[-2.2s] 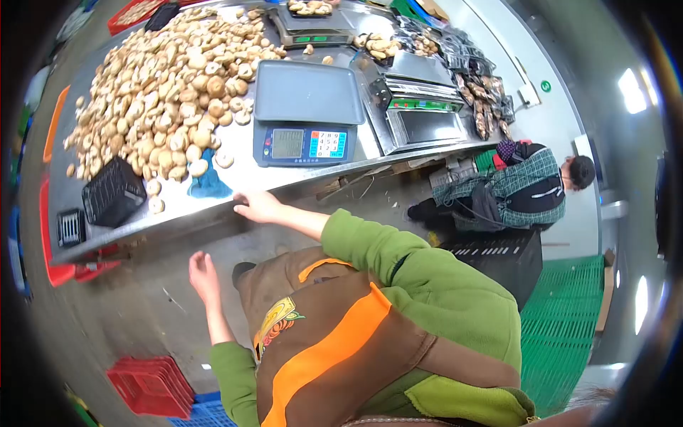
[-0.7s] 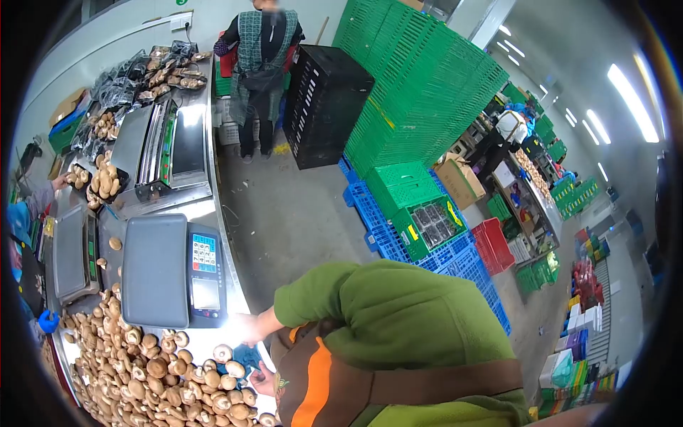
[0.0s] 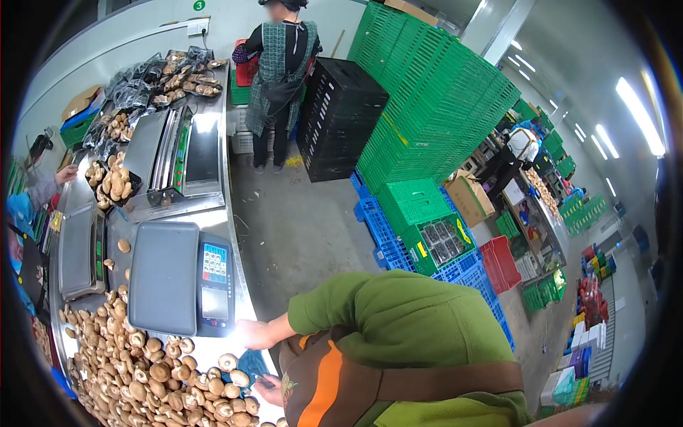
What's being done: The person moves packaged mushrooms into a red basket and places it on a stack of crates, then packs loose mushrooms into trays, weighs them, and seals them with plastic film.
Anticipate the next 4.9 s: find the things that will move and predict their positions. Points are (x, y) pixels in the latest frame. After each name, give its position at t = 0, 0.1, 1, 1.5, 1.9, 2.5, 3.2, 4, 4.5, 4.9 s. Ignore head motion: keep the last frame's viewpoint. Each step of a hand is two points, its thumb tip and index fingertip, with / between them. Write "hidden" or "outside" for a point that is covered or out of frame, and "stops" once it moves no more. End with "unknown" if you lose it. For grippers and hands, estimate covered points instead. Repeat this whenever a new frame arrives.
left hand: (264, 374)/(262, 377) (264, 374)/(262, 376) (260, 373)/(264, 382) (256, 376)/(259, 379) (257, 376)/(262, 380) (257, 373)/(259, 376) (258, 375)/(263, 381) (248, 374)/(249, 378) (253, 375)/(252, 378) (253, 372)/(250, 376)
right hand: (252, 349)/(248, 344) (254, 350)/(250, 345) (255, 351)/(251, 344) (252, 349)/(249, 344) (249, 345)/(247, 344) (286, 383)/(280, 381) (295, 379)/(296, 377) (286, 373)/(281, 371) (284, 373)/(282, 369) (280, 374)/(278, 369)

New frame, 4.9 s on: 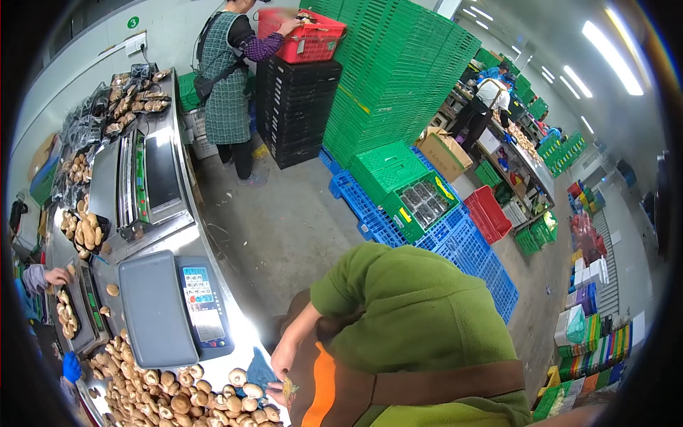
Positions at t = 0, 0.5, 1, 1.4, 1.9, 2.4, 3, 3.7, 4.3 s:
left hand: (264, 381)/(263, 385) (264, 384)/(264, 387) (273, 385)/(274, 386) (273, 384)/(277, 388) (271, 387)/(280, 391) (277, 396)/(275, 399) outside outside outside

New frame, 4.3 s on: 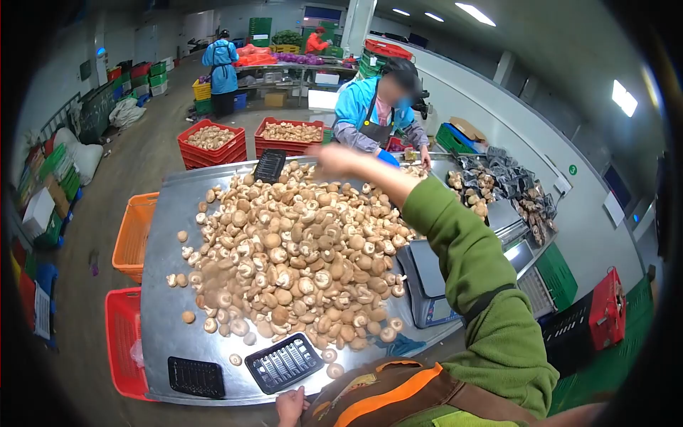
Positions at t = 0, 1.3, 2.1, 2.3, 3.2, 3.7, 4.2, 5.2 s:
stack of black plastic trays: (284, 363) (284, 363) (271, 367) (269, 370) (274, 364) (261, 362) (275, 364) (275, 364)
black plastic tray: hidden hidden hidden hidden hidden (326, 342) (394, 355) (441, 353)
left hand: (303, 390)/(304, 399) (286, 376)/(300, 379) (281, 375)/(298, 384) (278, 377)/(295, 387) (261, 378)/(257, 375) (257, 372)/(242, 375) (280, 363)/(260, 358) (414, 338)/(402, 328)
right hand: (317, 179)/(311, 157) (303, 347)/(314, 340) (297, 349)/(306, 345) (292, 349)/(301, 345) (299, 342)/(297, 336) (337, 320)/(338, 315) (409, 344)/(410, 343) (457, 339)/(452, 340)

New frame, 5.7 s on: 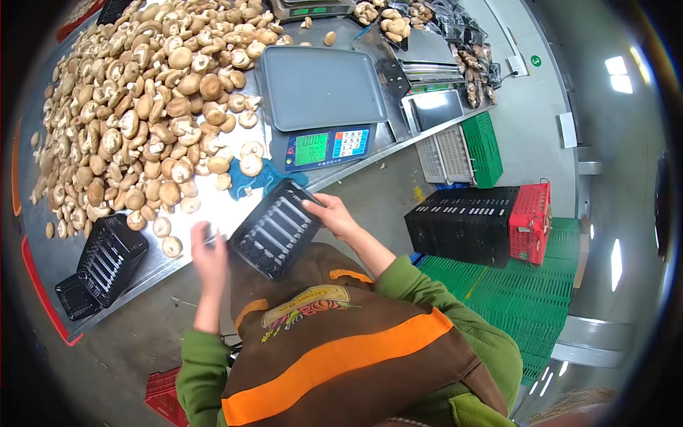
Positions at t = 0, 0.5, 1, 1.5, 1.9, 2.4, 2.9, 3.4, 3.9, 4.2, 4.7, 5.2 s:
black plastic tray: (276, 230) (205, 227) (186, 214) (183, 177) (221, 133) (321, 91) stops
handful of mushrooms: hidden hidden (167, 200) (174, 170) (214, 125) (328, 79) (331, 83) (331, 83) (331, 83) (331, 83) (325, 87) (325, 85)
left hand: (219, 232)/(207, 223) (154, 226)/(158, 221) (138, 193)/(138, 190) (141, 159)/(138, 151) (191, 100)/(191, 100) (324, 57)/(316, 57) (274, 62)/(276, 63) (273, 97)/(255, 95) (312, 79)/(304, 59) (310, 82)/(308, 64) (330, 104)/(329, 82) (321, 98)/(310, 78)
right hand: (305, 202)/(301, 206) (226, 200)/(225, 206) (203, 185)/(201, 183) (203, 148)/(201, 148) (252, 106)/(244, 104) (349, 77)/(346, 80) (389, 80)/(383, 77) (394, 118)/(390, 116) (369, 78)/(370, 72) (318, 58)/(324, 46) (349, 94)/(346, 70) (349, 76)/(356, 51)

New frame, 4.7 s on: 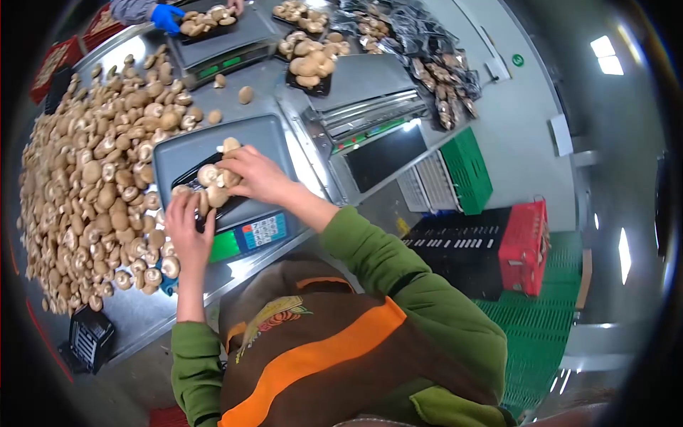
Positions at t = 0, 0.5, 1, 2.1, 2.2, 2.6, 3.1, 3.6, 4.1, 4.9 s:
black tray of large mushrooms: (311, 67) (311, 67) (311, 67) (311, 67) (311, 67) (311, 67) (313, 67) (295, 80) (347, 75) (366, 80)
left hand: (211, 214)/(196, 194) (195, 213)/(174, 198) (212, 197)/(193, 168) (206, 186)/(201, 180) (213, 194)/(207, 189) (310, 167)/(305, 164) (319, 106)/(298, 101) (314, 83)/(287, 90) (348, 60)/(326, 69) (346, 84)/(328, 83)
right hand: (232, 193)/(222, 165) (219, 177)/(221, 142) (217, 162)/(217, 140) (246, 202)/(246, 183) (250, 196)/(249, 178) (341, 182)/(338, 178) (350, 48)/(343, 46) (318, 46)/(315, 50) (375, 64)/(376, 71) (409, 79)/(406, 78)

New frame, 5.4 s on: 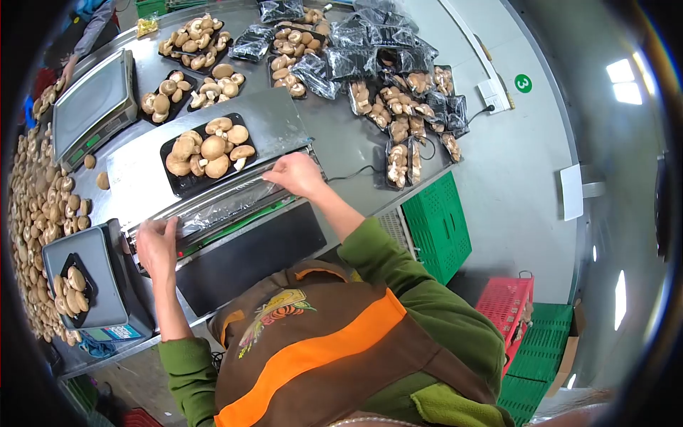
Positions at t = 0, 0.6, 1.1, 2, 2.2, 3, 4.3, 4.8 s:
black tray of large mushrooms: (209, 154) (209, 154) (214, 154) (217, 154) (240, 209) (277, 261) (320, 317) (302, 315)
clear plastic film: (219, 209) (191, 121) (213, 152) (218, 154) (240, 209) (280, 261) (324, 320) (310, 317)
left hand: (172, 219)/(163, 229) (114, 128)/(126, 115) (190, 167)/(169, 142) (150, 162)/(161, 170) (170, 204)/(182, 223) (240, 235)/(229, 242) (352, 310)/(345, 318) (324, 286)/(326, 295)
right hand: (267, 181)/(280, 182) (273, 56)/(251, 61) (236, 104)/(234, 113) (280, 120)/(272, 131) (308, 183)/(300, 194) (327, 250)/(326, 253) (492, 412)/(486, 422) (387, 351)/(383, 303)

